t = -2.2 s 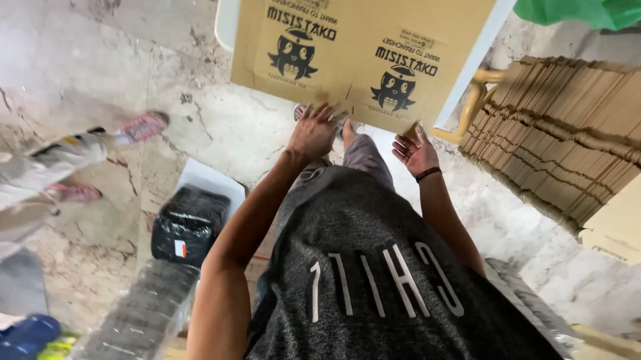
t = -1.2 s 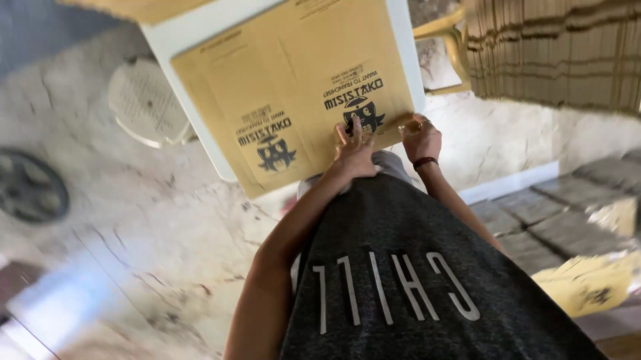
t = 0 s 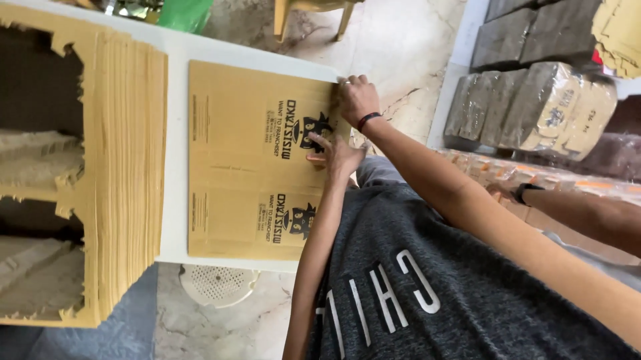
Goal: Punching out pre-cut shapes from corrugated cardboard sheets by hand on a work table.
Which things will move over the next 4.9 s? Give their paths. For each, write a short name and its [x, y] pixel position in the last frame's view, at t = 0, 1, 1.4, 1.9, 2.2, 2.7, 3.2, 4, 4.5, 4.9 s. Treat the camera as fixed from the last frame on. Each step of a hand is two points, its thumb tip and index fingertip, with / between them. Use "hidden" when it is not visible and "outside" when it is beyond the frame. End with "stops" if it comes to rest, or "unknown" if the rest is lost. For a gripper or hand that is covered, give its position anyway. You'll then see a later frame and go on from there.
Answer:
printed brown die-cut cardboard sheets: [265, 160] [261, 160] [266, 156] [280, 135] [289, 126] [292, 122] [284, 130] [268, 130] [245, 162] [248, 176]
left hand: [372, 147]/[338, 133] [372, 143]/[337, 136] [369, 144]/[334, 127] [363, 96]/[355, 74] [366, 84]/[358, 71] [361, 89]/[358, 72] [350, 91]/[350, 65] [347, 91]/[336, 62] [313, 110]/[284, 100] [321, 124]/[289, 101]
right hand: [343, 97]/[342, 84] [336, 90]/[336, 81] [337, 73]/[342, 81] [372, 45]/[358, 82] [359, 51]/[348, 90] [359, 46]/[351, 91] [349, 98]/[347, 100] [332, 55]/[345, 69] [331, 105]/[345, 95] [330, 106]/[349, 96]

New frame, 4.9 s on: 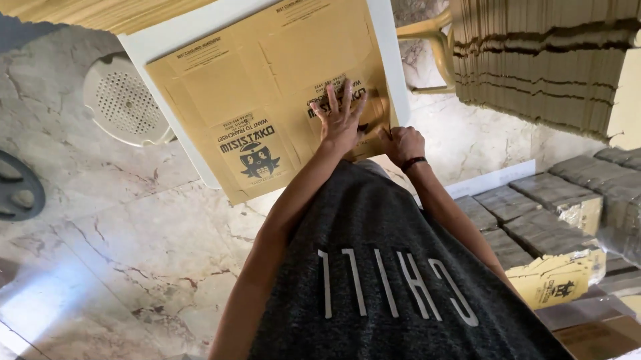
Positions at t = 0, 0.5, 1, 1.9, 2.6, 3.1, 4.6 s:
printed brown die-cut cardboard sheets: [272, 92] [276, 95] [284, 101] [281, 92] [280, 93] [281, 88] [282, 77]
left hand: [358, 134]/[364, 95] [363, 134]/[365, 96] [351, 140]/[376, 94] [354, 139]/[372, 92] [363, 121]/[363, 78] [364, 119]/[366, 69] [339, 77]/[343, 23]
right hand: [378, 134]/[392, 144] [381, 132]/[392, 141] [385, 141]/[377, 153] [377, 139]/[373, 146] [374, 103]/[372, 121] [368, 81]/[371, 96] [379, 44]/[373, 85]

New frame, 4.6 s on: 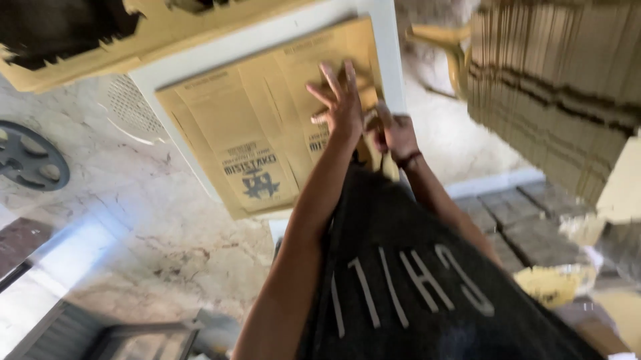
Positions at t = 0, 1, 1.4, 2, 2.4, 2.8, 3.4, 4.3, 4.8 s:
printed brown die-cut cardboard sheets: [280, 118] [276, 122] [278, 123] [282, 128] [283, 128] [285, 127] [279, 128] [281, 131] [287, 127]
left hand: [340, 113]/[347, 61] [341, 109]/[358, 93] [354, 115]/[365, 88] [360, 46]/[354, 15] [337, 61]/[328, 2] [340, 61]/outside [342, 62]/[333, 5] [304, 80]/[318, 27] [320, 116]/[334, 88]
right hand: [377, 101]/[369, 135] [355, 88]/[380, 112] [359, 35]/[362, 53] [367, 51]/[367, 67] [358, 57]/[363, 76] [377, 43]/[366, 54] [362, 33]/[361, 65] [362, 23]/[364, 54] [289, 67]/[317, 95]

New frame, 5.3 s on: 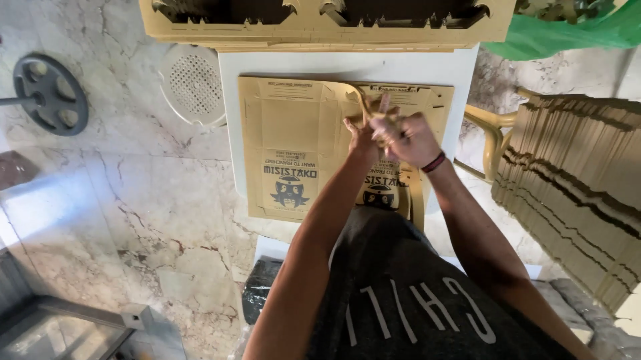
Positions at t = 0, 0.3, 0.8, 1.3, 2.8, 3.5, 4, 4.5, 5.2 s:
printed brown die-cut cardboard sheets: [340, 148] [338, 156] [330, 149] [337, 156] [359, 201] [353, 263] [336, 177] stops
left hand: [372, 132]/[393, 102] [367, 143]/[395, 116] [364, 147]/[387, 132] [267, 107]/[261, 79] [374, 256]/[386, 242] [329, 281]/[352, 269] [365, 276]/[381, 269] [314, 214]/[338, 191] [302, 208]/[330, 193]
right hand: [377, 127]/[386, 147] [474, 85]/[475, 100] [419, 232]/[428, 225] [359, 218]/[358, 224] [424, 270]/[416, 255] [395, 259]/[383, 245] [391, 275]/[380, 252] [320, 239]/[313, 240] [308, 235]/[305, 236]

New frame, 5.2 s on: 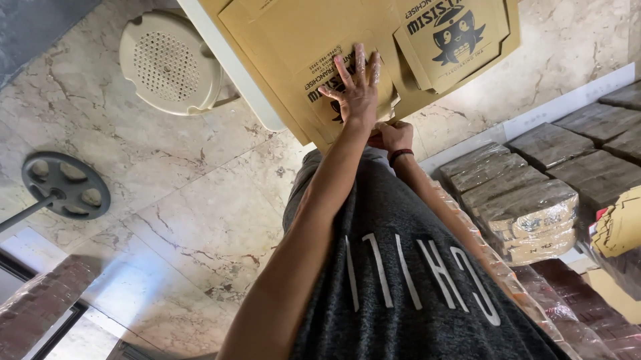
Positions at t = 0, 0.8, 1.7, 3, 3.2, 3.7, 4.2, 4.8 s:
printed brown die-cut cardboard sheets: [371, 35] [367, 36] [369, 6] outside [353, 2] [360, 6] [350, 0] outside
left hand: [353, 95]/[376, 52] [318, 104]/[353, 64] [304, 114]/[322, 124] [289, 92]/[316, 96] [279, 94]/[305, 98] [299, 85]/[314, 90] [277, 82]/[303, 91] [266, 73]/[296, 90]
right hand: [376, 127]/[373, 131] [340, 151]/[342, 162] [333, 108]/[359, 120] [293, 84]/[316, 93] [286, 87]/[313, 95] [275, 92]/[314, 89] [273, 96]/[310, 89] [266, 68]/[281, 73]

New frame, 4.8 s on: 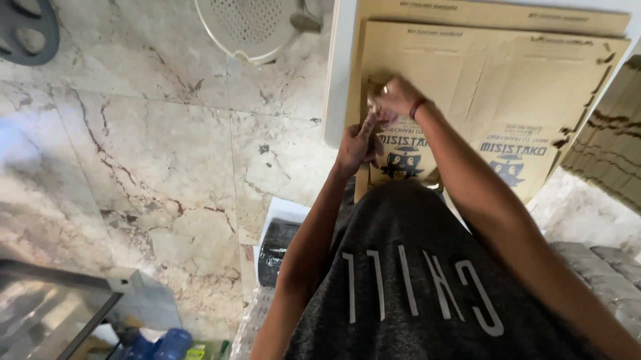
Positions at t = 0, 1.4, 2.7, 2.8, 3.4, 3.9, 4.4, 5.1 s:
left hand: [372, 111]/[382, 139] [389, 185]/[399, 183] [368, 176]/[334, 162] [366, 179]/[331, 168] [451, 123]/[442, 67] [435, 120]/[443, 64] [444, 126]/[446, 71] [426, 123]/[437, 71]
right hand: [368, 100]/[375, 112] [471, 155]/[470, 174] [450, 165]/[440, 162] [448, 151]/[430, 164] [456, 160]/[445, 171] [452, 149]/[440, 166] [462, 130]/[457, 150] [461, 136]/[442, 147]

